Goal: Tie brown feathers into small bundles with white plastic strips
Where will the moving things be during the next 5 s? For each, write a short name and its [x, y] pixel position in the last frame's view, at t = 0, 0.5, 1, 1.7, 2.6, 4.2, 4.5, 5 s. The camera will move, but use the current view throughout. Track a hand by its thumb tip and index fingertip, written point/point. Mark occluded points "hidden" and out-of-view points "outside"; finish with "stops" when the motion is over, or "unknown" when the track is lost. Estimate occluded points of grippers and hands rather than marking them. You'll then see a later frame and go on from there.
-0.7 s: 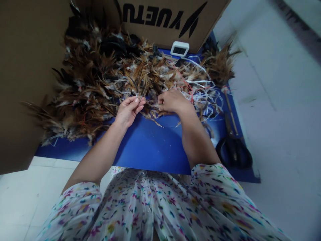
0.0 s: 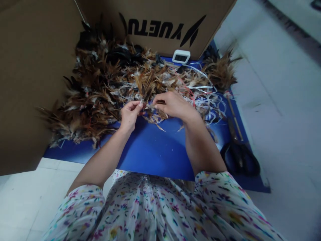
brown feather bundle: [145, 89] [149, 94] [140, 87] hidden hidden hidden hidden hidden
left hand: [144, 103]/[141, 103] [146, 106]/[144, 106] [139, 102]/[137, 101] [66, 104]/[59, 101] [127, 87]/[128, 87] [69, 131]/[72, 128] [77, 140]/[81, 139] [106, 139]/[112, 135]
right hand: [157, 106]/[153, 107] [155, 103]/[151, 104] [163, 93]/[159, 91] [167, 95]/[164, 96] [167, 98]/[163, 99] [111, 94]/[112, 92] [111, 98]/[111, 98] [113, 93]/[112, 90]

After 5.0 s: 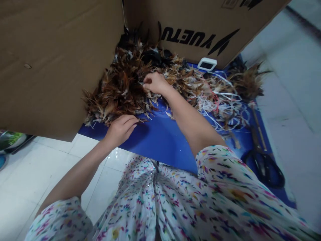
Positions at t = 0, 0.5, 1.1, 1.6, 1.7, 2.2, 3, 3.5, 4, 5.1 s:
brown feather bundle: hidden hidden [172, 88] [179, 99] [179, 99] [179, 101] [174, 94] [181, 95] [171, 89] [147, 74]
long black feather: [168, 88] [168, 88] hidden hidden hidden hidden hidden hidden hidden [170, 105]
left hand: [136, 124]/[140, 122] [146, 120]/[148, 113] [161, 105]/[162, 96] [170, 104]/[169, 106] [173, 105]/[170, 102] [177, 107]/[173, 109] [174, 101]/[172, 103] [183, 104]/[175, 110] [173, 94]/[170, 100] [149, 79]/[149, 87]
right hand: [143, 87]/[142, 84] [164, 96]/[157, 97] [184, 98]/[183, 95] [190, 96]/[193, 92] [191, 95]/[194, 91] [191, 92]/[194, 91] [179, 101]/[177, 103] [178, 102]/[178, 103] [167, 118]/[165, 112] [181, 103]/[183, 106]

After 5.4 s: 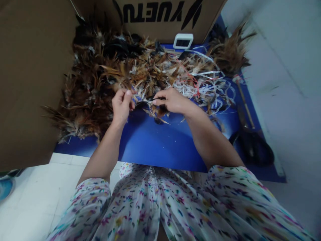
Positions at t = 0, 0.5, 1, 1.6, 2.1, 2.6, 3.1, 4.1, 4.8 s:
brown feather bundle: [122, 76] [139, 87] [128, 81] hidden hidden hidden hidden hidden hidden
long black feather: [142, 103] [142, 103] [142, 103] [142, 103] [145, 101] [137, 77] [133, 78] hidden hidden
left hand: [129, 89]/[130, 96] [141, 93]/[138, 101] [128, 88]/[128, 95] [84, 94]/[82, 86] [131, 108]/[131, 109] [128, 97]/[129, 94] [148, 99]/[145, 95] unknown
right hand: [152, 102]/[154, 105] [153, 99]/[159, 100] unknown

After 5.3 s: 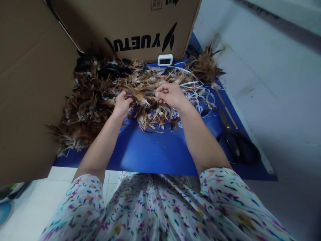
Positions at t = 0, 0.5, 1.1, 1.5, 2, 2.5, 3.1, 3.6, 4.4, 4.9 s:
brown feather bundle: [140, 94] [141, 91] [133, 100] [131, 101] [131, 101] [131, 102] [135, 100] [144, 98] [147, 94] [147, 95]
left hand: [134, 100]/[133, 93] [135, 95]/[135, 98] [140, 101]/[137, 107] [138, 101]/[133, 109] [137, 101]/[134, 109] [137, 101]/[135, 107] [144, 106]/[139, 111] [145, 111]/[143, 112] [146, 109]/[145, 110] [144, 111]/[143, 112]
right hand: [155, 95]/[155, 94] [152, 93]/[152, 93] [144, 103]/[144, 103] [142, 108]/[142, 107] [144, 107]/[143, 108] [144, 108]/[143, 109] [142, 105]/[145, 106] [143, 103]/[148, 104] [145, 98]/[150, 101] [143, 101]/[149, 103]

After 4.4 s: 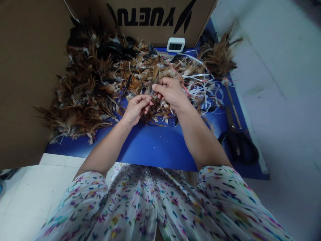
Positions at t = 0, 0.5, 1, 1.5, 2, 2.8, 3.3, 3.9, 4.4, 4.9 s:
brown feather bundle: [154, 82] [154, 83] [154, 83] [155, 83] [159, 80] [160, 81] [161, 80] [152, 87] [126, 76] [133, 80]
left hand: [151, 99]/[150, 100] [148, 101]/[148, 102] [149, 101]/[149, 103] [148, 103]/[151, 104] [151, 100]/[152, 99] [149, 103]/[152, 107] [149, 97]/[147, 101] [155, 96]/[152, 105] [130, 86]/[133, 93] [135, 90]/[134, 90]
right hand: [151, 86]/[157, 90] [149, 89]/[156, 92] [151, 85]/[158, 91] [153, 85]/[157, 91] [158, 79]/[161, 87] [158, 78]/[161, 87] [158, 80]/[162, 87] [151, 91]/[157, 92] [147, 87]/[142, 83] [149, 66]/[153, 72]

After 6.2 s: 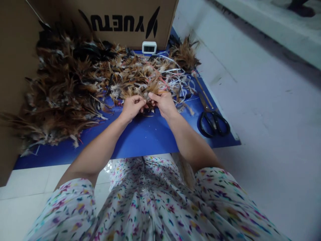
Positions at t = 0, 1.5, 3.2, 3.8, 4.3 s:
brown feather bundle: [151, 91] [150, 91] [47, 69] hidden hidden
left hand: [146, 101]/[145, 105] [143, 102]/[145, 105] [52, 83]/[48, 88] [120, 109]/[121, 103] [118, 99]/[119, 99]
right hand: [146, 90]/[151, 97] [144, 89]/[150, 96] [142, 100]/[142, 101] [138, 110]/[135, 108] [144, 101]/[141, 101]

